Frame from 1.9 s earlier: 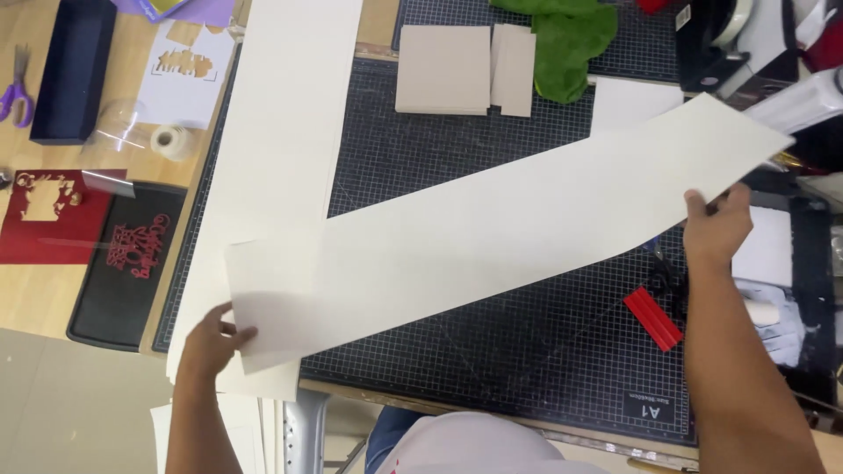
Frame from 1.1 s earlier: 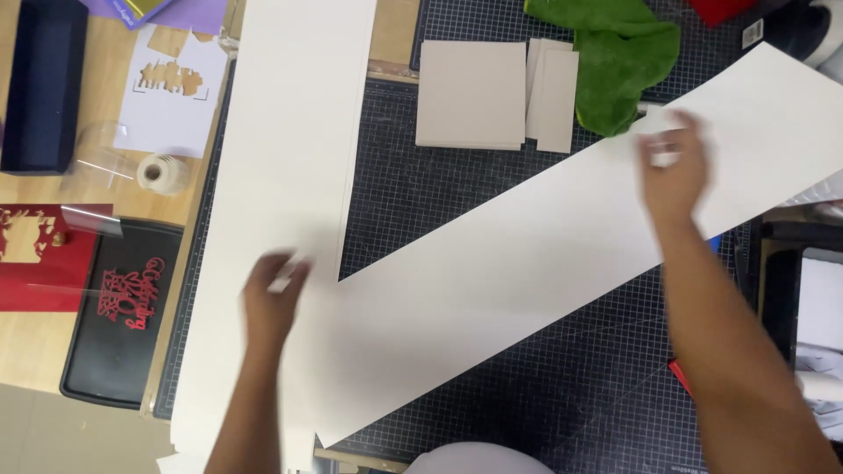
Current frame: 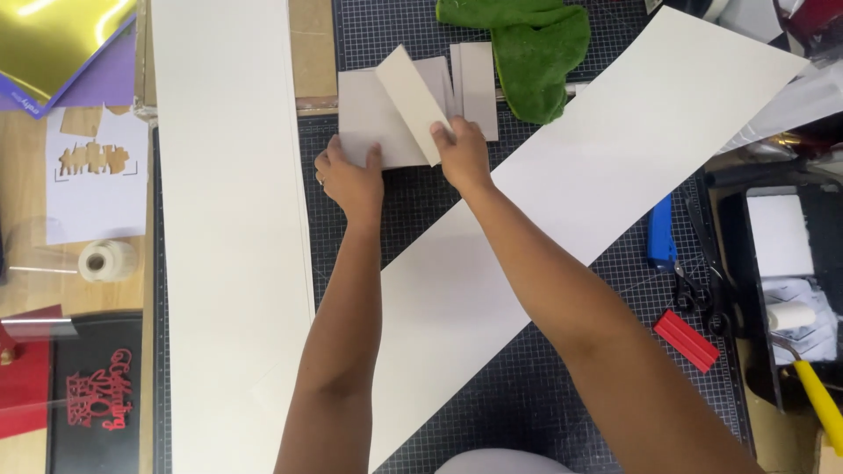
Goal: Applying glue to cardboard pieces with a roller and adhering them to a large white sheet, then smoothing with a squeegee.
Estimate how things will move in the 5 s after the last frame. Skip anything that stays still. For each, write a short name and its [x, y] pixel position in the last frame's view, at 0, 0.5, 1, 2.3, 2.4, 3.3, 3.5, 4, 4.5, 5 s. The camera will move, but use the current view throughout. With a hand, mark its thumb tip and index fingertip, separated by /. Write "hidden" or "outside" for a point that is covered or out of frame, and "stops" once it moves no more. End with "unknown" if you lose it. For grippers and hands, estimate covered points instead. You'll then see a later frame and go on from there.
square cardboard piece: [385, 118] [513, 334] outside outside outside outside stops
narrow cardboard strip: [415, 103] [589, 300] outside outside outside outside stops
glue roller with yellow handle: [803, 369] [803, 369] [803, 369] [803, 369] [803, 369] [840, 351] outside outside [840, 368] outside
left hand: [377, 150]/[336, 142] [486, 367]/[472, 330] outside outside outside [786, 400]/[791, 398] [794, 405]/[799, 403] [824, 424]/[836, 424] [783, 419]/[811, 415] [777, 419]/[811, 413]
right hand: [434, 123]/[446, 124] [609, 347]/[601, 336] outside outside outside outside outside outside outside outside

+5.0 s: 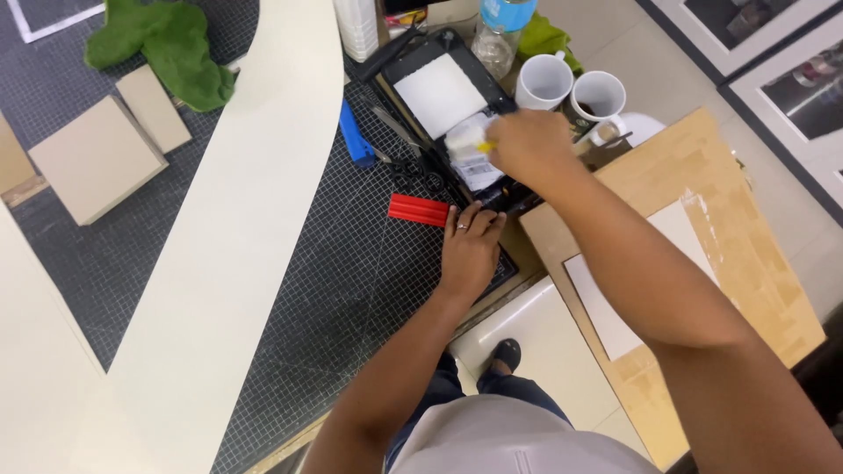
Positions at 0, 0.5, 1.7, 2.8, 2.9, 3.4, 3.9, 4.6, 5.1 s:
glue roller with yellow handle: [485, 146] [489, 149] [755, 331] [765, 313] [757, 293] [714, 277] [746, 309] [744, 267] [794, 361]
left hand: [493, 233]/[504, 214] [496, 235]/[503, 214] [621, 330]/[588, 323] stops
right hand: [495, 145]/[495, 145] [509, 158]/[500, 150] [770, 352]/[764, 332] [785, 338]/[777, 317] [776, 325]/[769, 303] [729, 299]/[722, 279] [768, 328]/[757, 307] [765, 291]/[756, 269] [817, 386]/[804, 362]

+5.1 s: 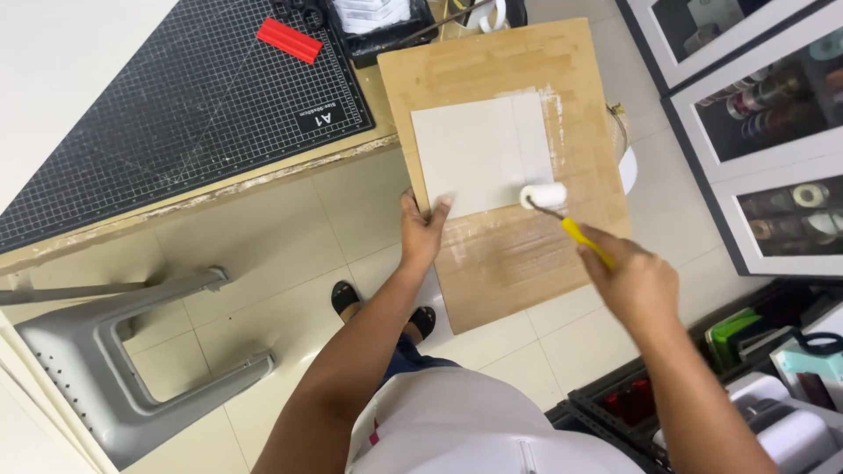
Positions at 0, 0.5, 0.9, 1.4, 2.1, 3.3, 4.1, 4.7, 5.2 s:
glue roller with yellow handle: [569, 225] [518, 206] [517, 160] [479, 149] [507, 225] [474, 209] [458, 192] [468, 234] [484, 241]
left hand: [446, 196]/[424, 186] [443, 206]/[427, 189] [445, 206]/[427, 189] [446, 221]/[430, 197] [452, 220]/[435, 194] [453, 224]/[432, 194] [460, 237]/[430, 193] stops
right hand: [582, 252]/[579, 230] [527, 224]/[528, 204] [528, 188]/[527, 168] [492, 178]/[492, 160] [519, 237]/[520, 219] [483, 224]/[484, 205] [469, 219]/[471, 198] [478, 251]/[479, 227] [504, 264]/[496, 239]

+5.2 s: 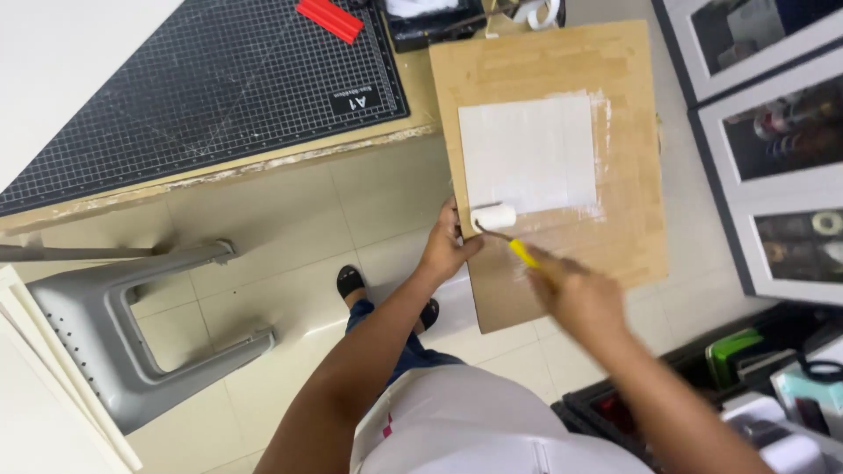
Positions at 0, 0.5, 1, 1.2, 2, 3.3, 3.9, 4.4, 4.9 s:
glue roller with yellow handle: [518, 248] [592, 203] [577, 206] [532, 210] [539, 169] [567, 104] [601, 159] [610, 120] [594, 237]
left hand: [487, 238]/[463, 192] [488, 253]/[473, 209] [488, 253]/[472, 208] stops
right hand: [535, 274]/[530, 247] [625, 215]/[601, 201] [610, 216]/[583, 201] [568, 219]/[551, 209] [572, 178]/[550, 160] [600, 115]/[580, 94] [604, 193]/[607, 167] [612, 155]/[617, 132] [606, 260]/[607, 240]

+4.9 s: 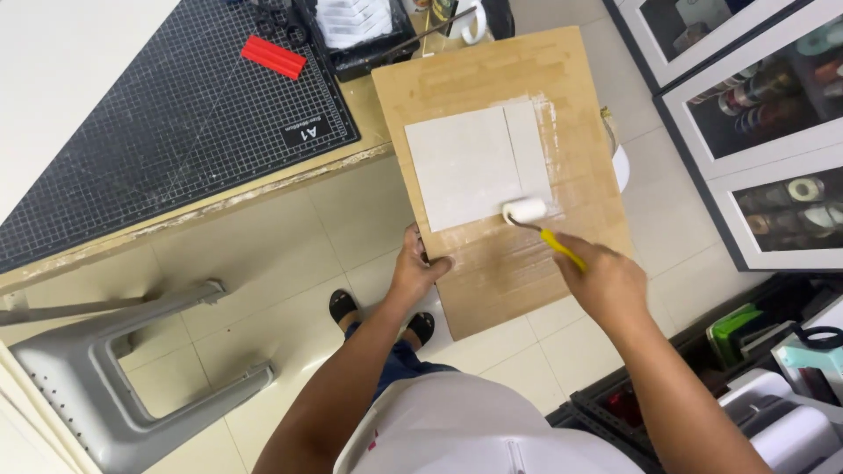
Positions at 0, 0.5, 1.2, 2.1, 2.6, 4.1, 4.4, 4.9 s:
square cardboard piece: [465, 169] [465, 169] [465, 169] [465, 169] [465, 169] [475, 160] [480, 158] [475, 166]
glue roller with yellow handle: [548, 237] [540, 249] [504, 248] [434, 155] [430, 163] [346, 48] stops
left hand: [451, 262]/[428, 225] [451, 263]/[430, 227] [451, 262]/[431, 227] [451, 263]/[431, 228] [447, 262]/[430, 232] [443, 213]/[412, 188] [441, 206]/[424, 184] [435, 212]/[418, 195]
right hand: [561, 259]/[561, 238] [546, 264]/[546, 241] [517, 273]/[515, 254] [439, 186]/[443, 167] [436, 190]/[439, 167] [530, 253]/[543, 235] [528, 252]/[542, 232] [610, 218]/[627, 209]

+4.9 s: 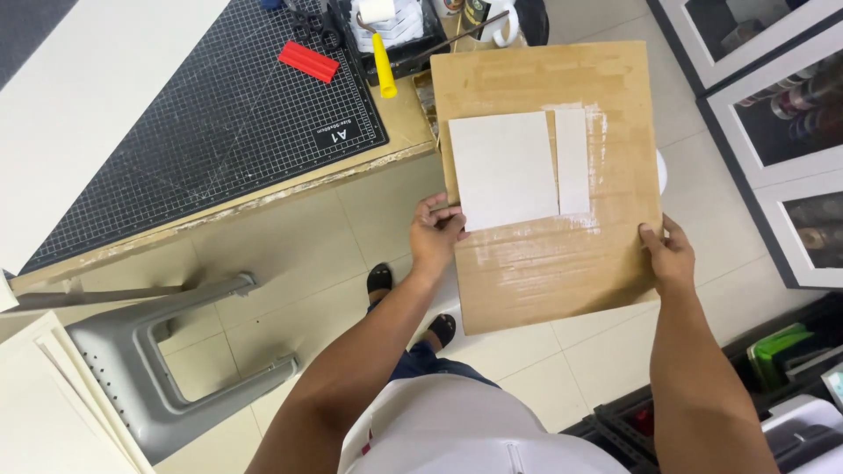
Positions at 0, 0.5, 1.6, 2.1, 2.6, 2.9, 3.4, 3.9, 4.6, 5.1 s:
square cardboard piece: [504, 170] [475, 176] [410, 193] [39, 161] outside outside outside outside [0, 186] [11, 186]
wooden board: [549, 183] [525, 179] [570, 144] [570, 144] hidden hidden hidden hidden hidden hidden
left hand: [462, 216]/[446, 198] [439, 229]/[429, 209] [313, 260]/[305, 214] outside outside outside outside outside outside outside
right hand: [646, 225]/[665, 216] [636, 201]/[660, 188] [468, 187]/[478, 181] [98, 135]/[95, 126] [42, 149]/[32, 136] [49, 150]/[40, 137] [43, 151]/[36, 140] [40, 152]/[32, 140] [58, 153]/[46, 141] [47, 150]/[35, 144]

